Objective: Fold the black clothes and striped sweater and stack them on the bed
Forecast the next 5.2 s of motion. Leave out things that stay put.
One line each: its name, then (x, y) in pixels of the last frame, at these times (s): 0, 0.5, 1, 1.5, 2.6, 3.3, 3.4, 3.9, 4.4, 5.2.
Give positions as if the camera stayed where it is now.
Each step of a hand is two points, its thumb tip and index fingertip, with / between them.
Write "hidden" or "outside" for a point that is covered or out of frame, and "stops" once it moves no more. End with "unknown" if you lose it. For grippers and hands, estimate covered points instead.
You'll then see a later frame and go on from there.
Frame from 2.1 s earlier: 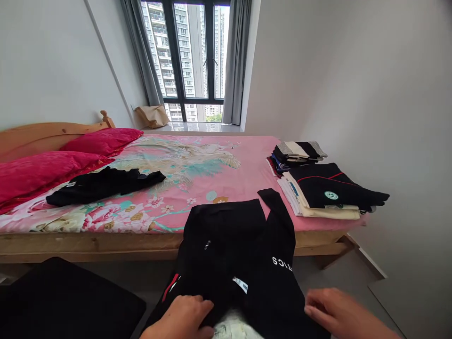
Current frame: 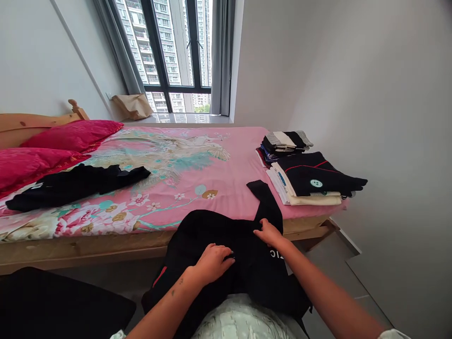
black zip jacket with white lettering: (233, 256) (234, 259) (236, 263) (239, 270) (247, 285) (251, 278) (251, 278) (257, 274) (247, 264) (240, 249)

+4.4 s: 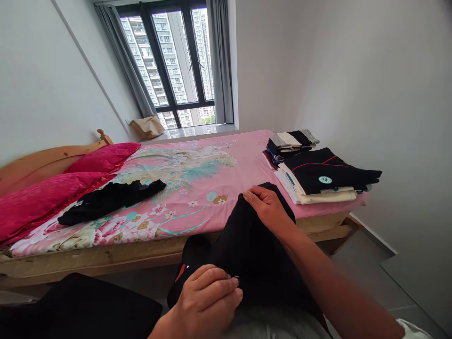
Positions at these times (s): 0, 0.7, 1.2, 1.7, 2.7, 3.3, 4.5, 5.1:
black zip jacket with white lettering: (251, 252) (245, 242) (231, 250) (240, 245) (246, 242) (247, 245) (247, 247) (247, 248)
left hand: (232, 290)/(239, 301) (188, 290)/(193, 295) (168, 306)/(167, 317) (179, 302)/(181, 298) (207, 284)/(198, 267) (208, 283)/(201, 274) (205, 290)/(211, 276) (219, 292)/(213, 270)
right hand: (245, 192)/(252, 205) (309, 106)/(305, 114) unknown

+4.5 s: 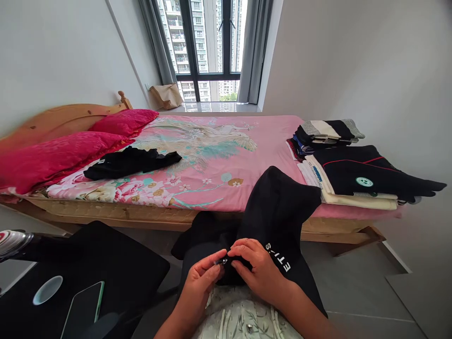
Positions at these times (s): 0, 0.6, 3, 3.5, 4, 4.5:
black zip jacket with white lettering: (267, 234) (265, 235) (238, 193) (238, 194) (245, 206) (243, 204)
left hand: (219, 265)/(224, 252) (232, 269)/(225, 247) (150, 89)/(151, 94) (194, 210)/(192, 215) (187, 233)/(184, 228) (190, 246)/(183, 233)
right hand: (237, 262)/(229, 258) (232, 273)/(224, 265) (370, 133)/(360, 136) (284, 226)/(283, 227) (300, 231)/(299, 231) (297, 261)/(293, 245)

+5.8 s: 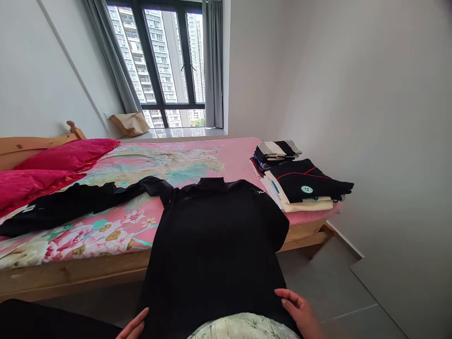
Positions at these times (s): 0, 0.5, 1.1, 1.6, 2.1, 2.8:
black zip jacket with white lettering: (213, 250) (211, 247) (207, 242) stops

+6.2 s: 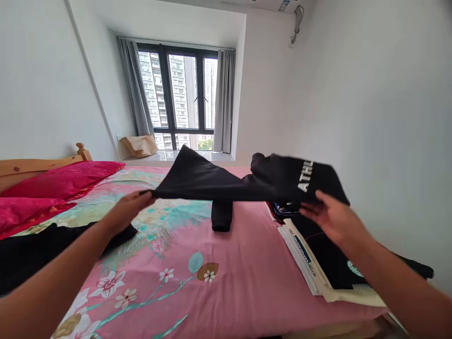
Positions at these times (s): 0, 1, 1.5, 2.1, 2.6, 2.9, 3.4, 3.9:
black zip jacket with white lettering: (230, 181) (223, 264) (219, 268) (219, 268) (219, 268) (219, 268) (222, 251) (221, 241)
left hand: (153, 192)/(155, 194) (134, 326)/(146, 313) (156, 317)/(154, 295) (179, 273)/(176, 259) (183, 238)/(176, 232) (181, 223)/(178, 219) (187, 226)/(187, 221) (186, 225)/(185, 220)

